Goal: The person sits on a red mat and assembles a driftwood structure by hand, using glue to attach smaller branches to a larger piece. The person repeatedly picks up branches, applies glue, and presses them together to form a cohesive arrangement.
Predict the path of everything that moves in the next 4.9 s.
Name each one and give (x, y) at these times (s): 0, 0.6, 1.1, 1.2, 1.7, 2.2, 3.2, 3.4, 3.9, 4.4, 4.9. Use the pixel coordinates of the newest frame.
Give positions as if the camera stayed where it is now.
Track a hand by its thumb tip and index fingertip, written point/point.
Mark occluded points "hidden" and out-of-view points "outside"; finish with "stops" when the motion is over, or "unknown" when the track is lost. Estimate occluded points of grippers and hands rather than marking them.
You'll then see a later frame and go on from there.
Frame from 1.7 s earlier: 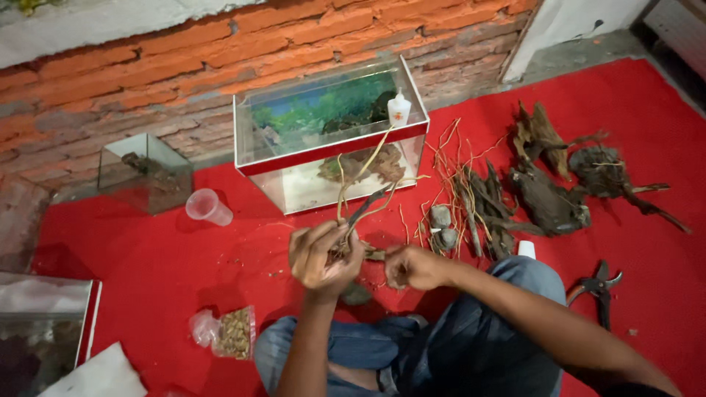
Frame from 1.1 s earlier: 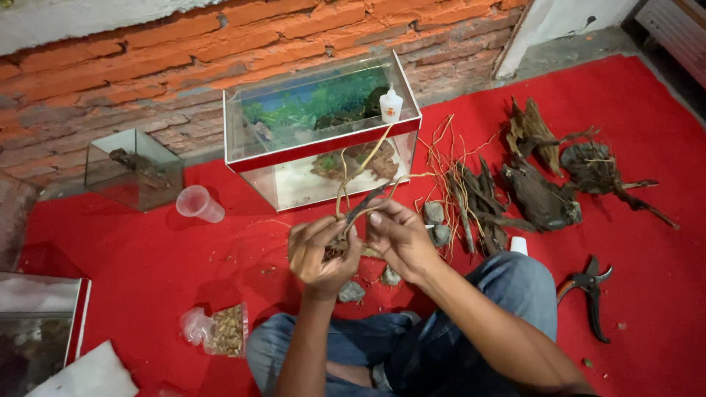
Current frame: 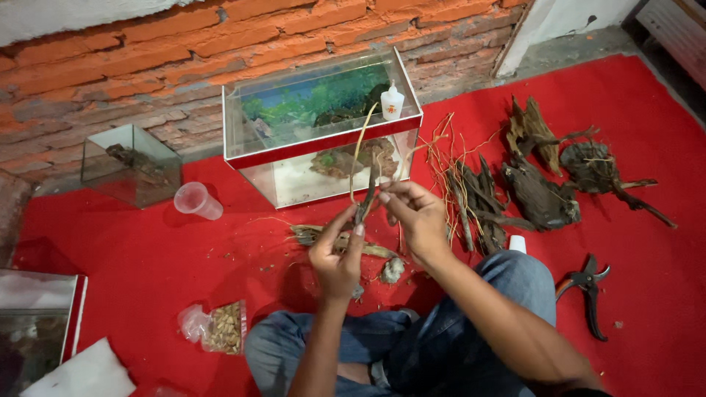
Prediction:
forked driftwood branch with thin pale twigs: (365, 201) (365, 197) (343, 195) (339, 197) (335, 196) (325, 207) (313, 214) stops
left hand: (360, 229)/(353, 210) (370, 231)/(358, 211) (347, 231)/(338, 213) (342, 232)/(334, 213) (351, 229)/(332, 208) (346, 233)/(319, 216) (340, 234)/(317, 218) (341, 232)/(319, 216) (340, 234)/(312, 215) stops
right hand: (381, 195)/(383, 189) (380, 194)/(381, 182) (404, 197)/(407, 187) (407, 201)/(409, 192) (381, 217)/(374, 211) (363, 227)/(362, 218) (353, 230)/(349, 229) (355, 227)/(350, 225) (356, 233)/(351, 221) (355, 228)/(353, 225) (351, 239)/(347, 231)

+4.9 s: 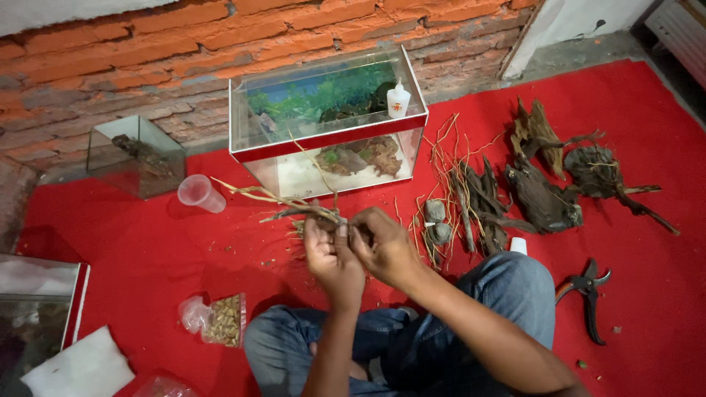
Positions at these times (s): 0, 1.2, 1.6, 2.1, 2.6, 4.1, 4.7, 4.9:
forked driftwood branch with thin pale twigs: (312, 208) (331, 199) (357, 208) (364, 210) (362, 214) (367, 215) (367, 210) (389, 204)
left hand: (342, 226)/(315, 210) (348, 224)/(334, 200) (370, 234)/(362, 213) (373, 227)/(370, 216) (377, 235)/(364, 221) (380, 239)/(361, 219) (383, 239)/(362, 212) (383, 249)/(374, 232)
right hand: (353, 233)/(350, 225) (374, 213)/(372, 212) (383, 223)/(385, 216) (387, 232)/(385, 226) (392, 223)/(385, 217) (388, 239)/(383, 231) (391, 231)/(384, 228) (401, 229)/(395, 223)

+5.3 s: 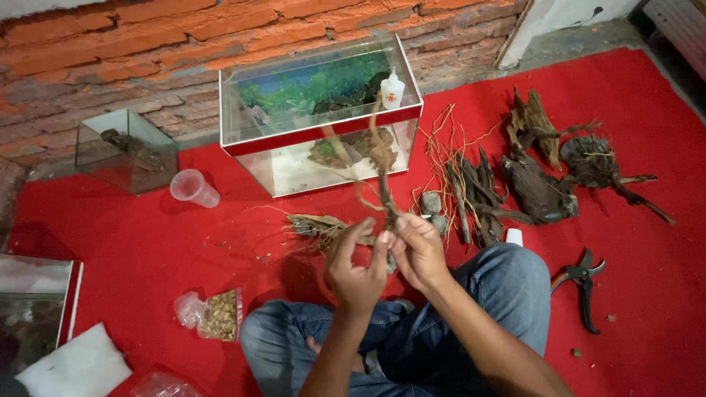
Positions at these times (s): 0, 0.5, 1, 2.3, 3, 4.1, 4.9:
forked driftwood branch with thin pale twigs: (386, 198) (357, 208) (350, 215) (336, 219) (344, 224) (361, 223) (359, 223)
left hand: (384, 233)/(371, 218) (336, 228)/(329, 220) (321, 213)/(299, 191) (351, 235)/(353, 238) (349, 238)/(333, 230) (366, 236)/(355, 228) (352, 228)/(344, 215)
right hand: (397, 222)/(390, 219) (377, 230)/(373, 227) (380, 229)/(375, 229) (367, 247)/(359, 241) (371, 242)/(367, 224) (384, 223)/(380, 223) (397, 206)/(390, 206)

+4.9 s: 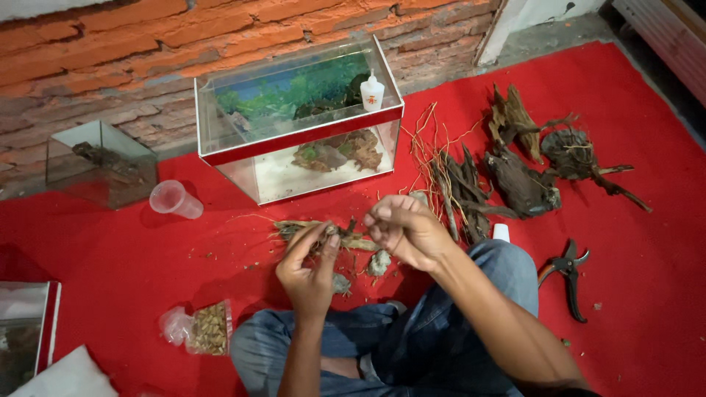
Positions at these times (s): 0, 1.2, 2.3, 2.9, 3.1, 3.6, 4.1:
right hand: (381, 211)/(375, 211) (347, 234)/(348, 231) (349, 230)/(347, 226) (349, 237)/(345, 228) (352, 233)/(346, 227) (405, 159)/(397, 163) (398, 236)/(402, 212)

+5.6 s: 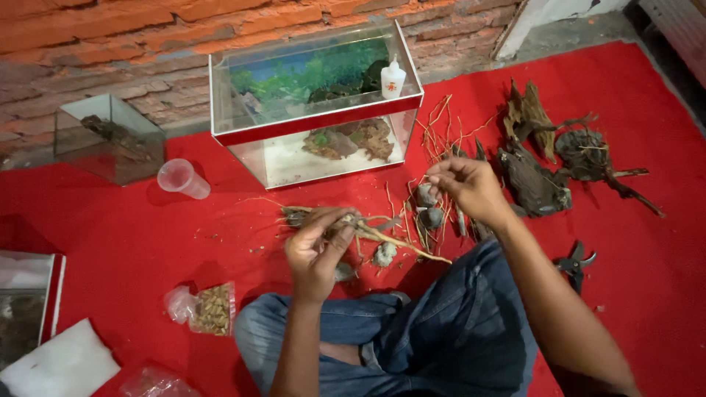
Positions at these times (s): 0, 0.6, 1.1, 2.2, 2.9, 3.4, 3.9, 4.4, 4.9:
left hand: (353, 228)/(349, 213) (364, 238)/(364, 218) (362, 235)/(365, 217) (365, 235)/(358, 209) stops
right hand: (432, 180)/(428, 176) (387, 228)/(384, 227) (383, 231)/(379, 229) (385, 231)/(383, 230) (383, 226)/(378, 227) (379, 230)/(379, 233) stops

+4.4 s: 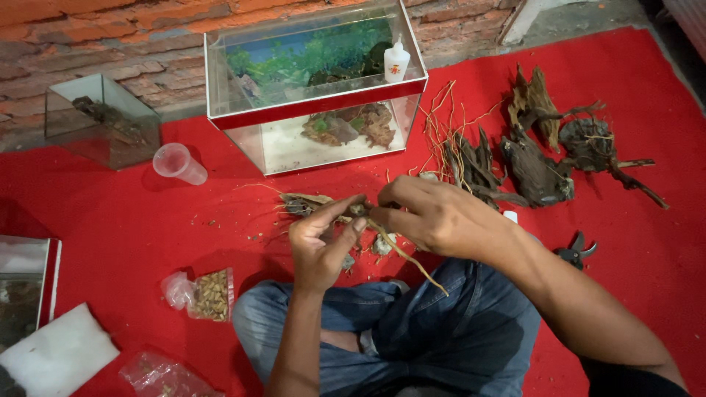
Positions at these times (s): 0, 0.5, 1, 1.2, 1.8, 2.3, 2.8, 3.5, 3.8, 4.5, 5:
right hand: (381, 221)/(383, 222) (379, 217)/(383, 221) (386, 219)/(381, 219) (381, 217)/(378, 218) (378, 218)/(377, 219) (378, 220)/(377, 220) (381, 221)/(382, 221) (379, 219)/(377, 217) (379, 222)/(377, 221) (379, 213)/(377, 210) (378, 202)/(377, 205)

